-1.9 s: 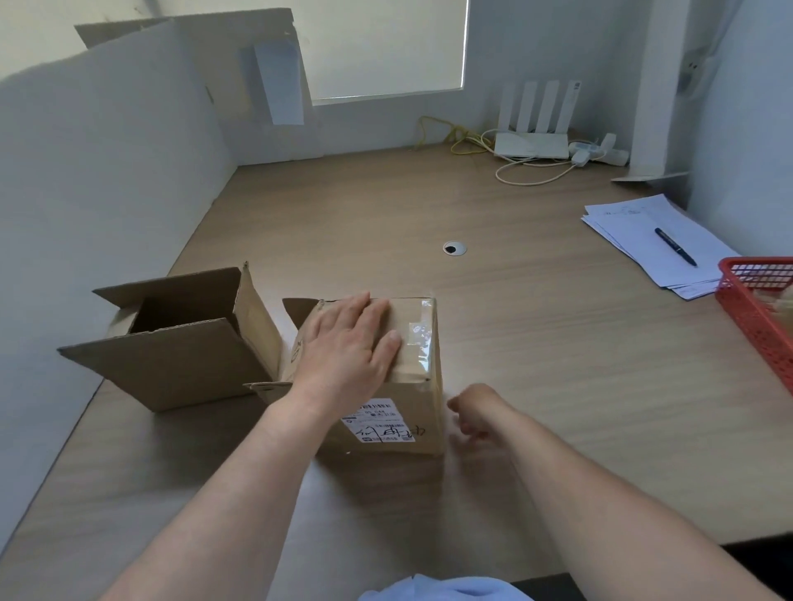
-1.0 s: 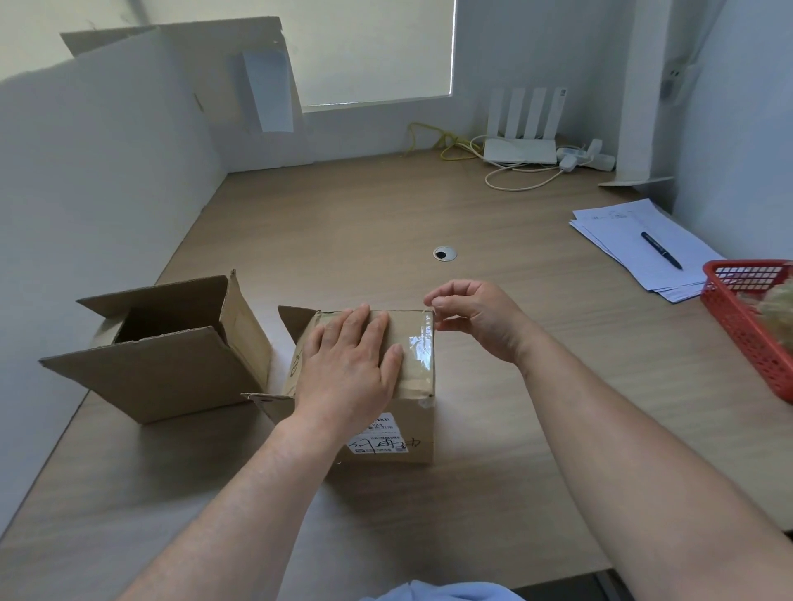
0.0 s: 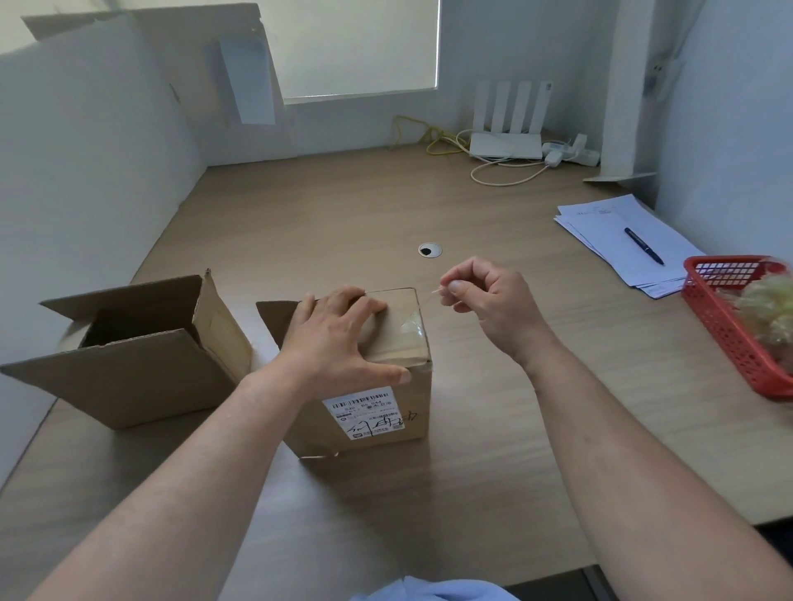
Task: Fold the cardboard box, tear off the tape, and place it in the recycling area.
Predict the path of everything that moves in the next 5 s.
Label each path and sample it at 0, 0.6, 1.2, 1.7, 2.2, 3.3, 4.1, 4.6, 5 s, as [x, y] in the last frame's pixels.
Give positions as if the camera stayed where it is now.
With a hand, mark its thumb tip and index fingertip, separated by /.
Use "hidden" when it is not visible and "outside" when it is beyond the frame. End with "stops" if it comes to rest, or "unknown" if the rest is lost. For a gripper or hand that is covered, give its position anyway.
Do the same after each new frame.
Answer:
small cardboard box with white shipping label: [356, 372] [355, 360] [355, 362] [355, 364] [356, 367] [350, 355] [391, 386] [400, 382] [399, 381]
strip of clear packing tape: [424, 307] [425, 300] [423, 295] [419, 306] [408, 312] [397, 299] [342, 378] [359, 364] [372, 366]
left hand: [410, 376]/[388, 301] [408, 321]/[378, 274] [411, 326]/[382, 279] [407, 365]/[386, 297] [415, 368]/[389, 299] [388, 358]/[374, 236] [345, 455]/[313, 372] [365, 425]/[329, 331] [374, 416]/[328, 334]
right hand: [453, 286]/[444, 287] [428, 332]/[444, 319] [448, 293]/[449, 301] [449, 295]/[436, 288] [405, 306]/[421, 302] [399, 288]/[398, 287] [359, 381]/[353, 374] [376, 364]/[375, 354] [386, 353]/[376, 354]

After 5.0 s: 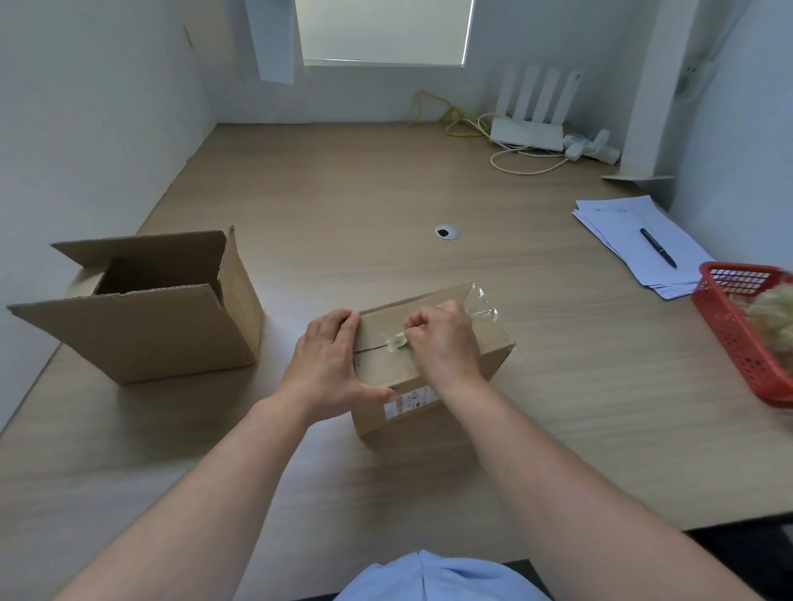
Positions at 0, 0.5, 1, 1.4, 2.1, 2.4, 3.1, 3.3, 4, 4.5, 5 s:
small cardboard box with white shipping label: [425, 357] [421, 356] [419, 365] [416, 363] [403, 363] [400, 363] [394, 364] [396, 362] [373, 368] [379, 372] [377, 379]
strip of clear packing tape: [400, 340] [450, 309] [399, 339] [430, 319] [450, 327] [456, 316] [463, 327] [468, 326] [506, 337] [509, 330] [544, 354]
left hand: [399, 389]/[354, 304] [394, 385]/[355, 303] [384, 400]/[357, 306] [404, 393]/[368, 293] [390, 392]/[361, 291] [389, 391]/[361, 292] [416, 393]/[389, 294] [424, 389]/[399, 294] [436, 403]/[406, 301] [450, 398]/[408, 300] [442, 415]/[412, 313]
right hand: [414, 328]/[402, 328] [380, 338]/[392, 319] [429, 317]/[437, 301] [394, 336]/[418, 331] [475, 310]/[470, 307] [393, 353]/[416, 346] [425, 327]/[446, 322] [444, 323]/[448, 319] [481, 320]/[458, 351] [457, 332]/[464, 330] [500, 306]/[497, 334]

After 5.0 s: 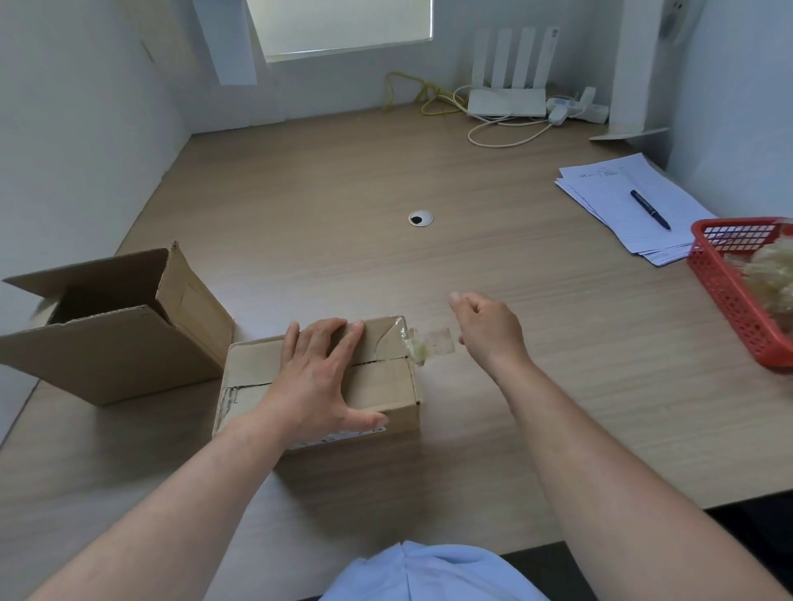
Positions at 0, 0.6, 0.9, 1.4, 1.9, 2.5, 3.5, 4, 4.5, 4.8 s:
strip of clear packing tape: [429, 343] [429, 343] [429, 343] [432, 360] [412, 336] [404, 347] [407, 361] [374, 346] [378, 349] [382, 348]
left hand: [386, 418]/[359, 312] [390, 446]/[359, 337] [390, 446]/[361, 335] [390, 442]/[361, 332] [382, 406]/[348, 309] [380, 396]/[345, 306] [381, 425]/[354, 323] [374, 409]/[336, 319] stops
right hand: [453, 296]/[455, 324] [399, 326]/[397, 330] [401, 323]/[404, 325] [409, 326]/[396, 309] [420, 311]/[408, 301] [425, 339]/[411, 327] [423, 337]/[425, 334] [387, 347]/[383, 338] [393, 343]/[405, 358] [404, 343]/[409, 351]

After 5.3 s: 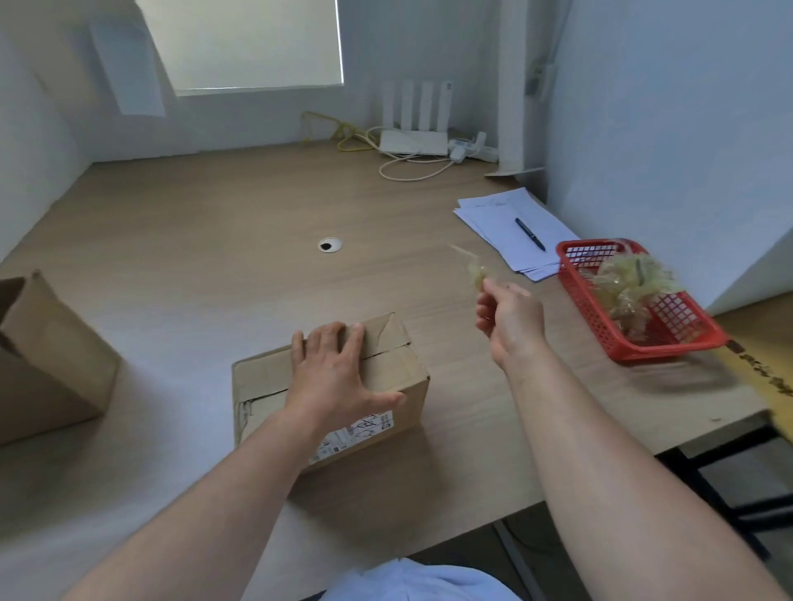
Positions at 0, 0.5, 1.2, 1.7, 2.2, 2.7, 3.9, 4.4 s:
small cardboard box with white shipping label: [331, 388] [486, 334] [486, 334] [486, 334] [469, 348] [447, 358] [437, 366] [434, 360]
strip of clear packing tape: [476, 270] [616, 260] [636, 270] [656, 246] hidden hidden hidden hidden
left hand: [416, 392]/[372, 314] [575, 356]/[530, 286] [592, 318]/[543, 259] [588, 322]/[545, 261] [570, 321]/[510, 272] [454, 357]/[388, 305] [388, 350]/[378, 346] [445, 403]/[382, 332]
right hand: [491, 284]/[490, 289] [613, 270]/[616, 274] [644, 268]/[631, 280] [686, 236]/[693, 238] [549, 283]/[551, 267] [513, 334]/[523, 285] [505, 297]/[497, 303] [490, 287]/[491, 296]

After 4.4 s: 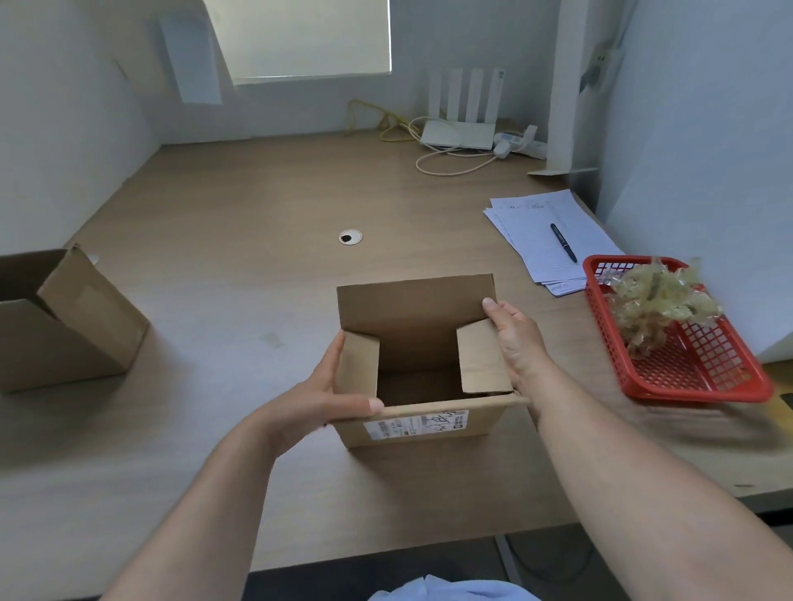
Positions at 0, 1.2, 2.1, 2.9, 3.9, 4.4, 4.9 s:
small cardboard box with white shipping label: [424, 367] [428, 351] [424, 354] [424, 374] [377, 382] [385, 378] [374, 392]
left hand: [390, 418]/[355, 335] [390, 358]/[329, 315] [306, 312]/[349, 358] [336, 339]/[354, 353] [311, 382]/[315, 376] [315, 381]/[320, 370] [296, 388]/[272, 378]
right hand: [481, 300]/[480, 310] [509, 320]/[498, 316] [533, 291]/[489, 333] [496, 343]/[486, 348] [428, 366]/[455, 338] [439, 346]/[480, 327] [413, 382]/[465, 352]

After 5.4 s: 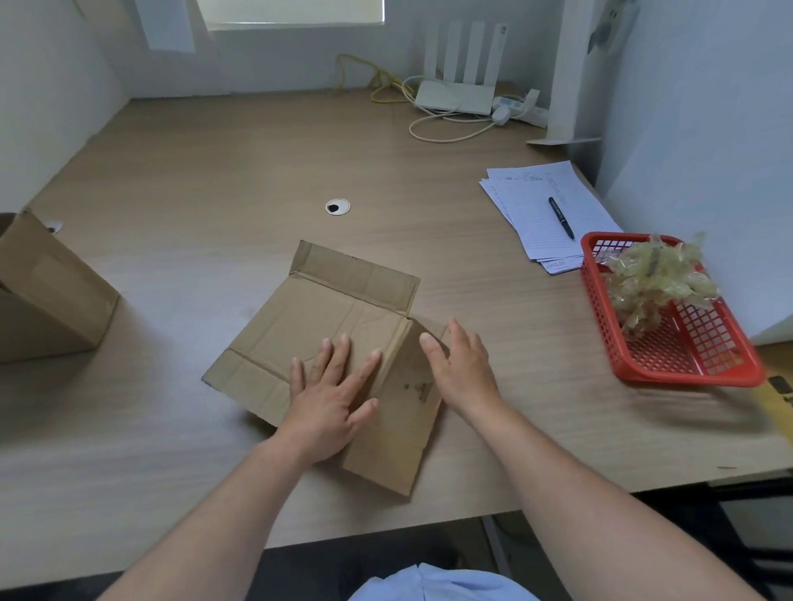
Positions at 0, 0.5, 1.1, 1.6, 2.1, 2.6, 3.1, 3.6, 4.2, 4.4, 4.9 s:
small cardboard box with white shipping label: [341, 359] [355, 337] [356, 340] [357, 352] [358, 393] [368, 401] [389, 421] [549, 498] outside outside outside
left hand: [371, 396]/[373, 348] [325, 361]/[351, 342] [351, 386]/[333, 333] [358, 399]/[331, 359] [396, 422]/[394, 424] [339, 433]/[278, 389] [334, 454]/[286, 403] [474, 552]/[420, 443] outside outside outside
right hand: [422, 336]/[448, 318] [421, 380]/[416, 373] [390, 384]/[390, 357] [432, 375]/[435, 371] [414, 395]/[442, 363] [431, 410]/[488, 385] [473, 442]/[515, 401] [690, 574]/[741, 511] unknown

